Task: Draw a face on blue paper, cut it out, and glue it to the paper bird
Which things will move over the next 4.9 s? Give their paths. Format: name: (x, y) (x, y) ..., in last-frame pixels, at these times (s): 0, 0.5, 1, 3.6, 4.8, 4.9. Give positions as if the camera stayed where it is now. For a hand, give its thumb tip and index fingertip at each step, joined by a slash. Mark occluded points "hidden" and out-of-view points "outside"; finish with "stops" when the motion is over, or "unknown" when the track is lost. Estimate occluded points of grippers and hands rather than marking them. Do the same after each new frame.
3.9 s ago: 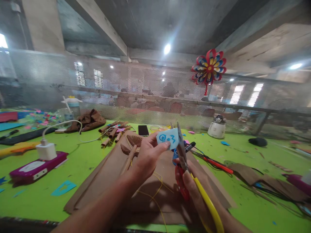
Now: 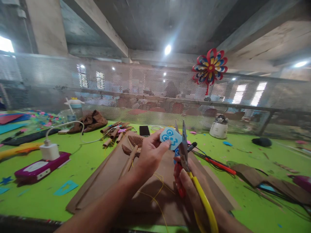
blue paper with drawn face: (171, 138) (171, 138) (170, 138) hidden (174, 160) (174, 160)
scissors with yellow and red handles: hidden (188, 172) (189, 171) (211, 156) (218, 158) (218, 158)

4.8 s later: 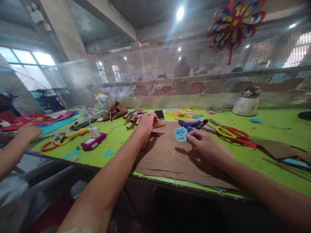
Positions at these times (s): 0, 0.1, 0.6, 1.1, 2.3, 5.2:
brown pleated paper bird: (154, 129) (154, 129) (150, 131) (156, 119) (170, 115) hidden
right hand: (187, 136)/(190, 143) (187, 136)/(189, 143) (188, 139)/(190, 145) (185, 135)/(190, 143) (183, 136)/(189, 143) (187, 125)/(187, 122)

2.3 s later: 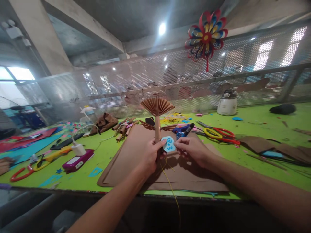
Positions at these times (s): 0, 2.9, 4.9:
blue paper with drawn face: (169, 144) hidden (180, 139)
brown pleated paper bird: (157, 124) hidden (165, 117)
dark blue hot glue gun: (181, 129) (178, 129) (190, 124)
right hand: (172, 144)/(179, 150) (179, 131)/(178, 127) (189, 126)/(192, 139)

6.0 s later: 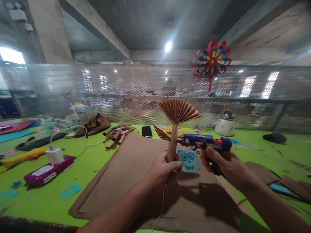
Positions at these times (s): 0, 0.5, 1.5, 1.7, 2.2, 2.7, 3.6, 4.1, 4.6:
right hand: (204, 148)/(207, 167) (202, 148)/(206, 167) (200, 151)/(207, 169) (202, 150)/(208, 167) (199, 154)/(208, 168) (201, 151)/(208, 167) (198, 155)/(208, 169) stops

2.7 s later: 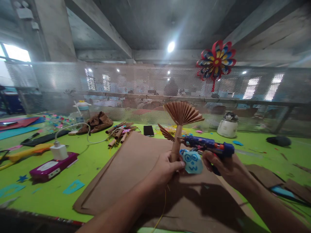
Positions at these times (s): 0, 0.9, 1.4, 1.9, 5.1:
blue paper with drawn face: (192, 162) (192, 162) (192, 162) (192, 162) (182, 148)
right hand: (204, 151)/(211, 168) (201, 155)/(211, 169) (202, 154)/(212, 167) (202, 155)/(211, 167) (186, 149)/(190, 154)

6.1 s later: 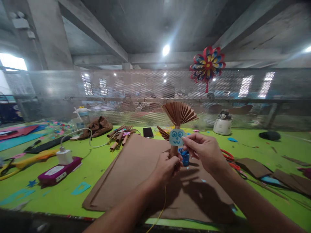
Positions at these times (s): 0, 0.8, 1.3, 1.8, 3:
left hand: (181, 161)/(181, 160) (181, 162)/(181, 163) (182, 162)/(182, 163) (183, 151)/(182, 161) (173, 144)/(181, 161)

